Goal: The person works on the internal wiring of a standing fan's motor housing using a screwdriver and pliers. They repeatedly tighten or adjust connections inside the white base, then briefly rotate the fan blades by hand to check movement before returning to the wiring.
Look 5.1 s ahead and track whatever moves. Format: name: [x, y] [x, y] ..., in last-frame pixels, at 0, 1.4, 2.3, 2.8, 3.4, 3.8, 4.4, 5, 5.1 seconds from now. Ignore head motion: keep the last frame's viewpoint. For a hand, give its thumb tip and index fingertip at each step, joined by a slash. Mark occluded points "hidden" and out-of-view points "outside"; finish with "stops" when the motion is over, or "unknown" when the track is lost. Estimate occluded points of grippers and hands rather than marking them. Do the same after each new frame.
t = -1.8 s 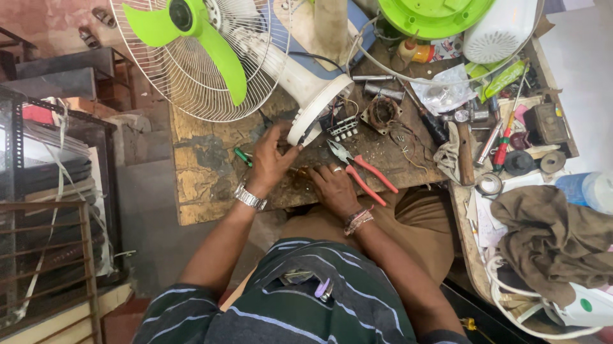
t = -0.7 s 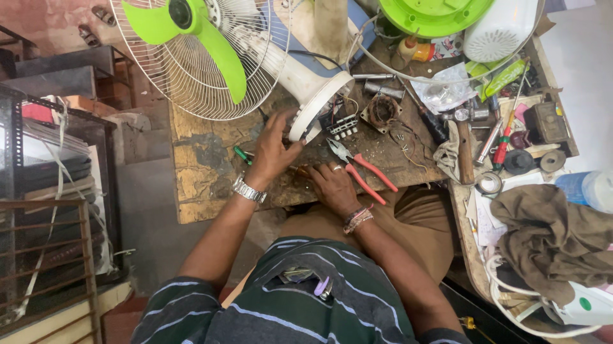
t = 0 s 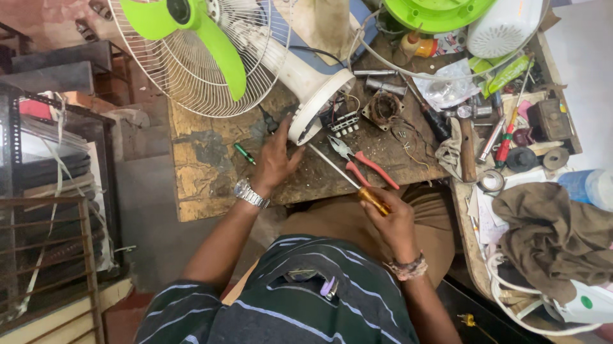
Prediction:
long screwdriver with amber handle: [352, 183] [348, 181] [349, 178] [353, 188] [326, 192] [299, 172] [296, 172] [339, 176] [369, 179]
left hand: [301, 148]/[287, 115] [302, 144]/[291, 107] [301, 144]/[291, 106] [303, 142]/[290, 121] [303, 145]/[291, 120] [303, 146]/[292, 111] [303, 142]/[293, 103] [323, 117]/[314, 85] [324, 115]/[315, 84]
right hand: [363, 204]/[369, 188] [363, 203]/[367, 188] [360, 192]/[365, 177] [361, 208]/[371, 193] [334, 207]/[333, 191] [314, 179]/[316, 162] [313, 162]/[320, 140] [364, 189]/[363, 180] [399, 194]/[392, 186]

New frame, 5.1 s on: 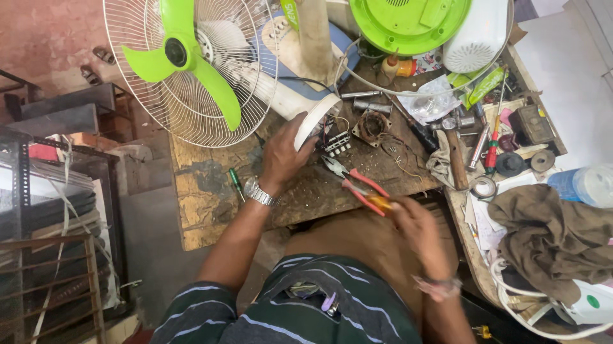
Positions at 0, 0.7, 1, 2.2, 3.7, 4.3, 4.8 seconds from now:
long screwdriver with amber handle: [364, 194] [379, 177] [370, 178] [370, 176] [330, 217] [296, 193] [296, 193]
left hand: [316, 138]/[305, 112] [321, 138]/[309, 113] [316, 136]/[309, 112] [314, 138]/[306, 113] [313, 146]/[302, 120] [304, 161]/[288, 140] [303, 161]/[288, 138]
right hand: [394, 207]/[388, 199] [410, 206]/[404, 195] [402, 203]/[396, 192] [408, 195]/[398, 191] [349, 232]/[348, 214] [326, 204]/[313, 188] [326, 203]/[314, 188]

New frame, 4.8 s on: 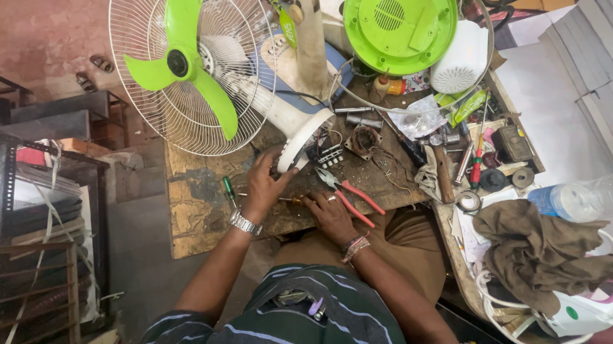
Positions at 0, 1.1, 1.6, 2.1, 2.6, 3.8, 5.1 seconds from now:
long screwdriver with amber handle: [289, 200] [289, 200] [289, 200] [289, 200] [293, 212] [332, 211] [357, 223]
right hand: [316, 212]/[305, 196] [313, 213]/[303, 198] [312, 211]/[303, 197] [312, 212]/[303, 198] [312, 226]/[307, 210] [344, 232]/[347, 213] [369, 244]/[371, 224]

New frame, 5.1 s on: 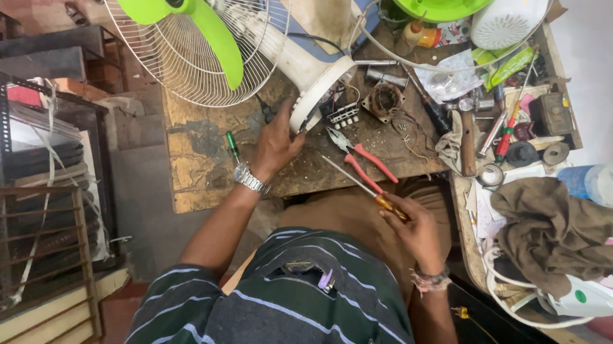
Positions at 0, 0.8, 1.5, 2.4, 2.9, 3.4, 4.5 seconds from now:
long screwdriver with amber handle: [370, 191] [298, 165] stops
left hand: [304, 132]/[290, 95] [305, 137]/[296, 111] [307, 134]/[298, 101] [327, 107]/[309, 86] [330, 100]/[317, 81] [327, 112]/[309, 86] [318, 123]/[298, 101]
right hand: [381, 214]/[385, 194] [321, 179]/[311, 163] [319, 178]/[311, 165] [320, 183]/[311, 168] stops

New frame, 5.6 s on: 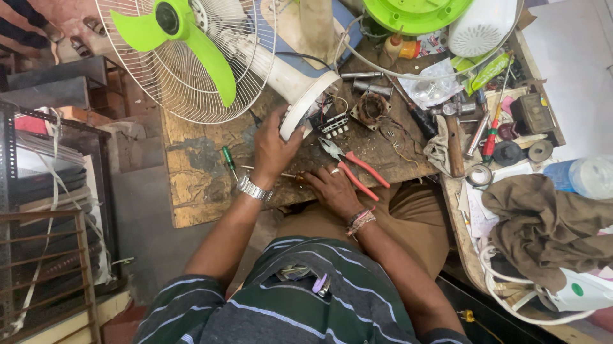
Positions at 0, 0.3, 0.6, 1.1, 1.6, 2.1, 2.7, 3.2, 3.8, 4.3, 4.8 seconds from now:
left hand: [303, 128]/[286, 105] [301, 128]/[290, 104] [298, 134]/[284, 107] [301, 136]/[284, 110] [294, 141]/[281, 114] [292, 144]/[283, 121] [293, 144]/[277, 114] [300, 144]/[284, 111] [297, 143]/[283, 109] [294, 146]/[285, 111] [295, 142]/[281, 118]

